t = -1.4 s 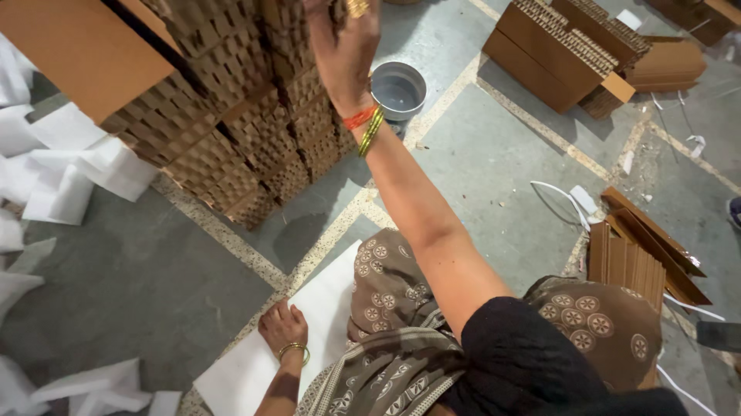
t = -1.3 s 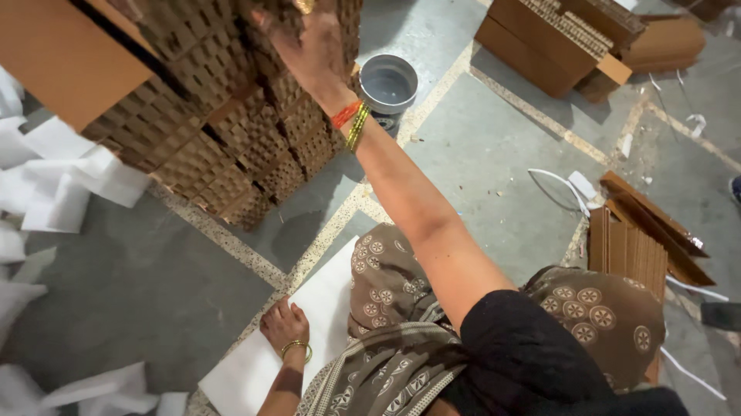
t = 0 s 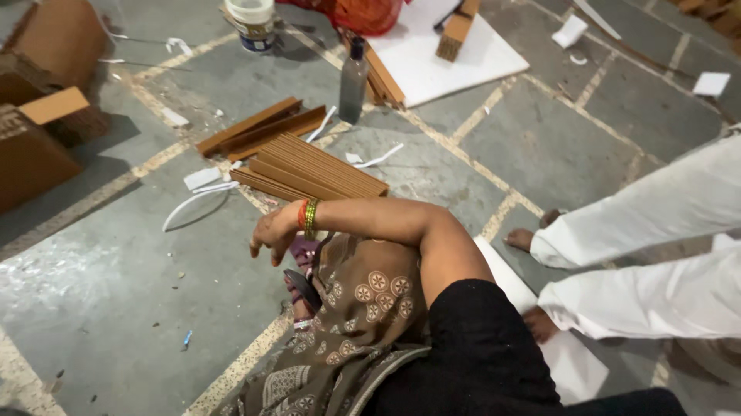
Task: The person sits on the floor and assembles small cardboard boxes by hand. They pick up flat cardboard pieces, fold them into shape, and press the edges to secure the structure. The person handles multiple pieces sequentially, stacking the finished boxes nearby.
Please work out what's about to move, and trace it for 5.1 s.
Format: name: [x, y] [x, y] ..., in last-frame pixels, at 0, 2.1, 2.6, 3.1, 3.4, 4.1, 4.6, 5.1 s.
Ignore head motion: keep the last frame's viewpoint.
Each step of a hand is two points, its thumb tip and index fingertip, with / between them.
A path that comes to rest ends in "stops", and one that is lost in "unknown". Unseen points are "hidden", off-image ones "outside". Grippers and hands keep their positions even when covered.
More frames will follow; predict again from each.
right hand: [277, 265]/[253, 254] [303, 213]/[288, 199] [308, 206]/[296, 191] [309, 210]/[295, 195] [315, 199]/[297, 186] [326, 194]/[314, 181] [324, 197]/[309, 184] [320, 195]/[304, 182]

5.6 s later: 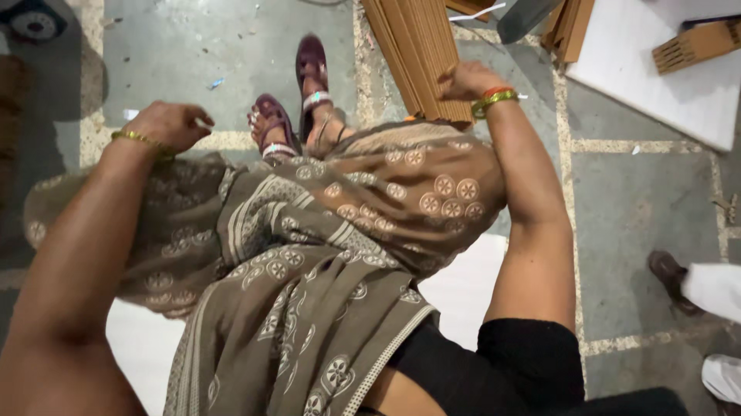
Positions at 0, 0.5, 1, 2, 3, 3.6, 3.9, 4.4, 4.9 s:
brown cardboard angle strip: hidden [394, 37] [370, 19] outside outside outside outside outside outside
nested brown cardboard angle strips: hidden [384, 40] [360, 26] [331, 22] [295, 13] [385, 82] stops
left hand: [207, 133]/[209, 123] [199, 103]/[199, 98] [272, 84]/[274, 83] outside/[332, 2] outside/[285, 2] [285, 39]/[288, 25] [150, 64]/[129, 22] [148, 87]/[133, 36] [140, 63]/[133, 37]
right hand: [439, 99]/[440, 80] [403, 111]/[414, 102] [381, 89]/[388, 81] [375, 46]/[364, 46] [374, 18]/outside [389, 12]/outside outside outside outside

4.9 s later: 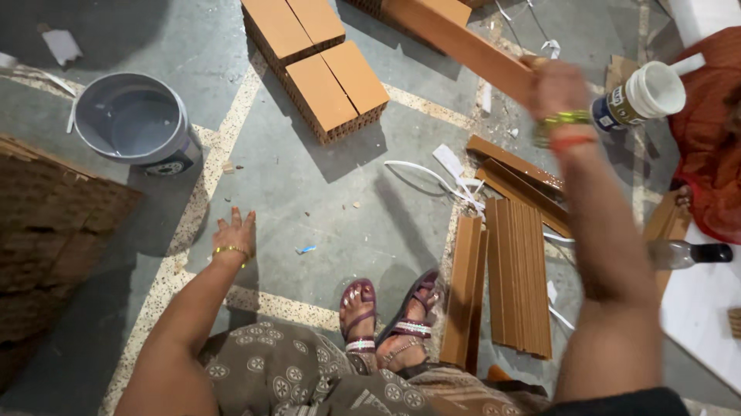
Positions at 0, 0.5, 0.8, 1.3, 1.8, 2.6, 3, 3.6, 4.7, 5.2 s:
notched honeycomb cardboard block: [296, 72] [257, 89] [232, 103] [222, 113] [289, 168] [302, 177] [370, 208] [365, 219] [341, 231] [334, 238]
notched honeycomb cardboard block: [333, 49] [301, 90] [278, 118] [272, 124] [334, 157] [341, 153] [384, 176] [380, 181] [353, 197] [346, 212]
brown cardboard angle strip: [463, 46] [399, 140] [452, 247] [486, 303] stops
left hand: [249, 235]/[252, 211] [245, 257]/[249, 207] [263, 257]/[264, 225] [274, 196]/[251, 154] [356, 221]/[349, 211] [319, 192]/[297, 189] [376, 231]/[380, 231] [298, 184]/[299, 179] [290, 218]/[313, 153] [296, 239]/[328, 182]
right hand: [539, 78]/[521, 61] [439, 147]/[438, 152] [525, 267]/[509, 254] [516, 324]/[515, 293] [481, 327]/[476, 299] [447, 313]/[446, 286] [431, 251]/[446, 234] [430, 246]/[444, 231] [408, 251]/[429, 201] [405, 267]/[410, 215]

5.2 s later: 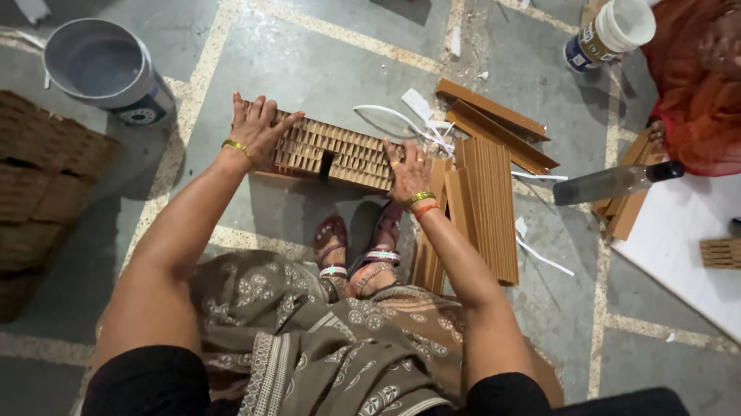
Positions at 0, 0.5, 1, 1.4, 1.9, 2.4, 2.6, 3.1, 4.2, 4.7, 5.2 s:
notched honeycomb cardboard block: [318, 177] [322, 176] [325, 176] [340, 170] [347, 181] [343, 186] [339, 184] [350, 186] [335, 164] [322, 158] [325, 153]
notched honeycomb cardboard block: [328, 150] [326, 188] [332, 199] [345, 203] [343, 225] [342, 233] [340, 234] [345, 236] [329, 193] [317, 186] [329, 100]
left hand: [279, 173]/[302, 111] [276, 226]/[299, 167] [286, 241]/[306, 180] [298, 231]/[316, 190] [292, 188]/[276, 164] [278, 199]/[266, 194] [274, 197]/[259, 183] [284, 199]/[263, 163] [247, 148]/[229, 136] [214, 129]/[227, 136] [252, 124]/[254, 129]
right hand: [387, 194]/[386, 140] [383, 200]/[374, 161] [398, 197]/[380, 167] [413, 204]/[392, 183] [403, 231]/[410, 212] [427, 208]/[434, 201] [428, 207]/[437, 203] [431, 217]/[427, 210] [409, 193]/[432, 168] [415, 183]/[413, 180] [371, 219]/[373, 203]

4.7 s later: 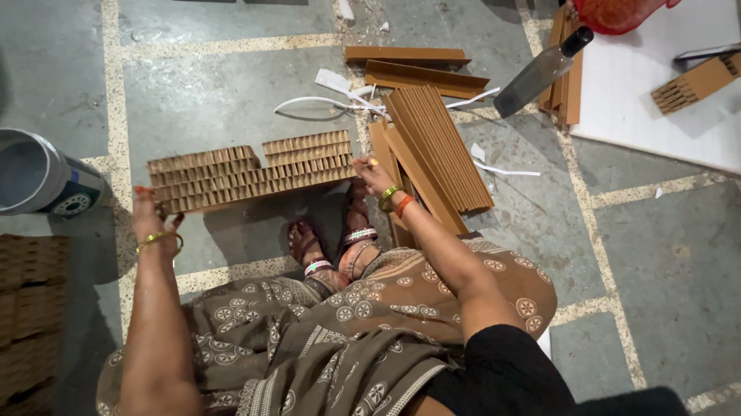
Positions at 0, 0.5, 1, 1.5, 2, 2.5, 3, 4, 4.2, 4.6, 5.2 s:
notched honeycomb cardboard block: [252, 173] [241, 167] [319, 169] [331, 188] [313, 180] [317, 183] [242, 212] [160, 111] stops
notched honeycomb cardboard block: [261, 201] [222, 117] [271, 106] [287, 117] [339, 126] [338, 136] [358, 132] [371, 121] [366, 132] [281, 138] [257, 170]
left hand: [135, 187]/[153, 189] [156, 168]/[160, 172] [289, 192]/[280, 190] [317, 203]/[303, 201] [303, 207]/[286, 123] [329, 213]/[304, 138] [202, 227]/[147, 177] [199, 183]/[202, 174] [253, 205]/[257, 194] [237, 196]/[228, 191] [181, 190]/[176, 192]
right hand: [353, 162]/[352, 160] [328, 211]/[325, 196] [357, 124]/[363, 90] [280, 138]/[267, 102] [300, 109]/[305, 88] [298, 102]/[299, 85] [320, 74]/[328, 67] [371, 64]/[383, 42] [340, 94]/[365, 57] [273, 136]/[258, 106] [384, 185]/[383, 174]

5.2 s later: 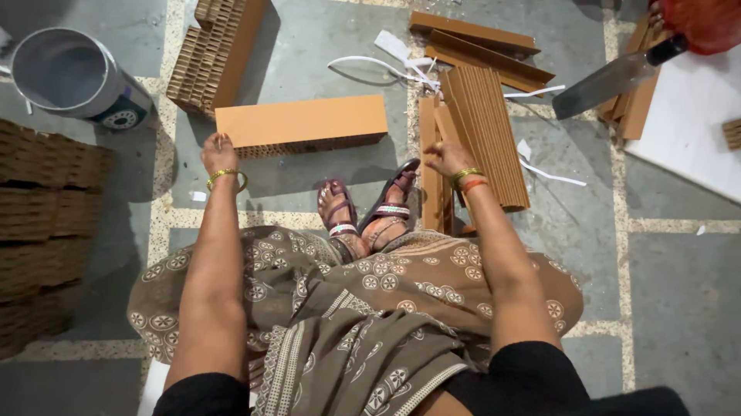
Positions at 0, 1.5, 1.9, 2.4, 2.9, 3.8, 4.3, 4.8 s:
notched honeycomb cardboard block: [301, 124] [283, 138] stops
brown cardboard angle strip with glue: [489, 60] [489, 60] [480, 65] [472, 68] outside [347, 151] [319, 161] [325, 151]
left hand: [224, 131]/[218, 132] [351, 265]/[328, 268] [354, 280]/[335, 280] [356, 274]/[342, 276] [354, 270]/[342, 265] [352, 175]/[354, 102] [349, 174]/[337, 89] [350, 165]/[341, 93]
right hand: [424, 163]/[425, 151] [443, 131]/[443, 127] [435, 81]/[438, 63] [434, 70]/[430, 70] outside [371, 128]/[368, 115] [348, 130]/[339, 106] [343, 158]/[345, 103]

